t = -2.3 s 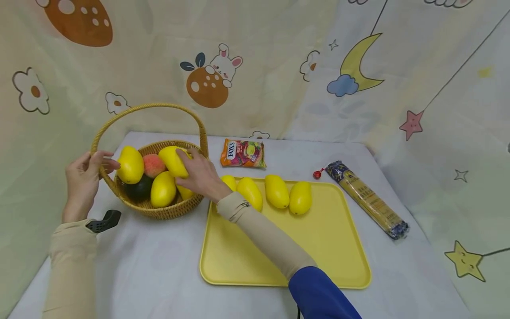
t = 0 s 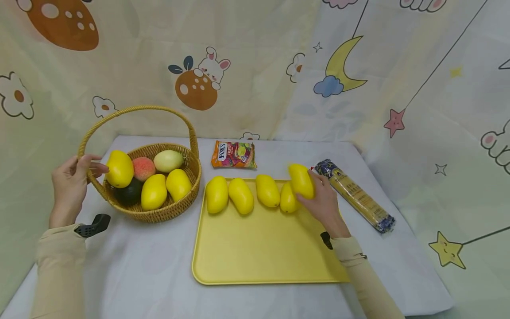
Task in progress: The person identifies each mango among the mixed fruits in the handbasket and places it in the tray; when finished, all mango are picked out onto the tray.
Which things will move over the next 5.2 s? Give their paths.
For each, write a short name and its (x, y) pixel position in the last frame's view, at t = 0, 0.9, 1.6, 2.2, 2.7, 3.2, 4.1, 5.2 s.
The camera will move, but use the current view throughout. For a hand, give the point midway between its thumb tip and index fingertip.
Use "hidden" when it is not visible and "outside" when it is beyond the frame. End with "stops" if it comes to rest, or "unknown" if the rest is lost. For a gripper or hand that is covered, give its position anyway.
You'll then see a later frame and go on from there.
yellow mango: (301, 181) (313, 193) (312, 196) stops
right hand: (306, 183) (318, 194) (317, 197) (317, 195) (293, 183) (250, 178) (186, 173) (170, 179)

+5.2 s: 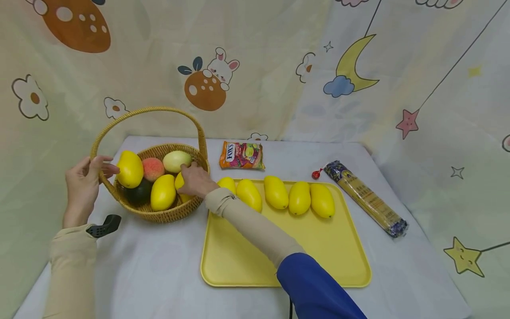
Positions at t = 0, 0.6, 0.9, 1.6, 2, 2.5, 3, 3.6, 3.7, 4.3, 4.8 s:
yellow mango: (182, 185) (181, 184) (180, 182) (187, 180) (206, 189) (216, 206) (219, 226) (219, 238) stops
right hand: (179, 180) (177, 183) (175, 179) (181, 170) (201, 180) (212, 203) (217, 220) (216, 230) (215, 231) (214, 217) (188, 191)

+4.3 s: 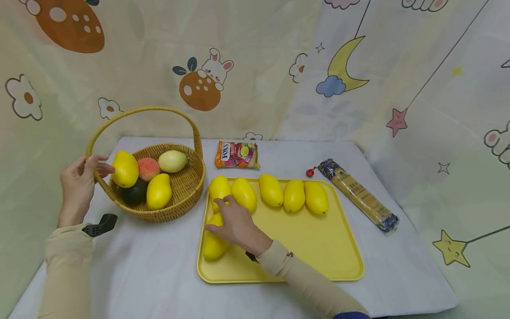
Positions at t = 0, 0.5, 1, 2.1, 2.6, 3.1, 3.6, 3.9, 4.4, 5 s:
yellow mango: (125, 169) (125, 169) (125, 169) (126, 169) (123, 170) (123, 170) (127, 169) (130, 171) (137, 172) (145, 171)
right hand: (210, 214) (184, 190) (160, 173) (129, 167) (115, 169) (115, 165) (122, 167) (127, 169) (136, 169) (155, 170)

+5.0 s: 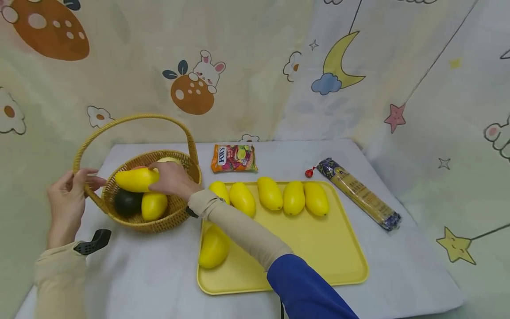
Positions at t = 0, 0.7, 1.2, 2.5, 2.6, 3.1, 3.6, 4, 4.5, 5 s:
yellow mango: (137, 180) (134, 179) (143, 178) (223, 198) (230, 200) (242, 222) (244, 233) (246, 233) (251, 233) (251, 233)
right hand: (148, 178) (138, 177) (145, 176) (227, 196) (234, 200) (247, 222) (247, 232) (247, 226) (219, 207) (182, 191)

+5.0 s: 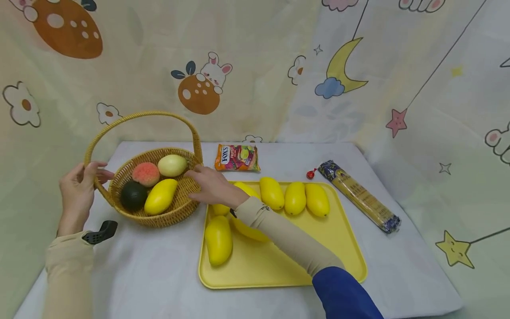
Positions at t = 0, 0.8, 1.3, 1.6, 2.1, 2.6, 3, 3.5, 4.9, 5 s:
yellow mango: (161, 197) (160, 198) (158, 200) (156, 203) (155, 203) (157, 200) (164, 191) (195, 189) (286, 238) (288, 241)
right hand: (186, 187) (162, 194) (157, 198) (154, 202) (153, 205) (155, 200) (166, 191) (196, 190) (289, 239) (290, 242)

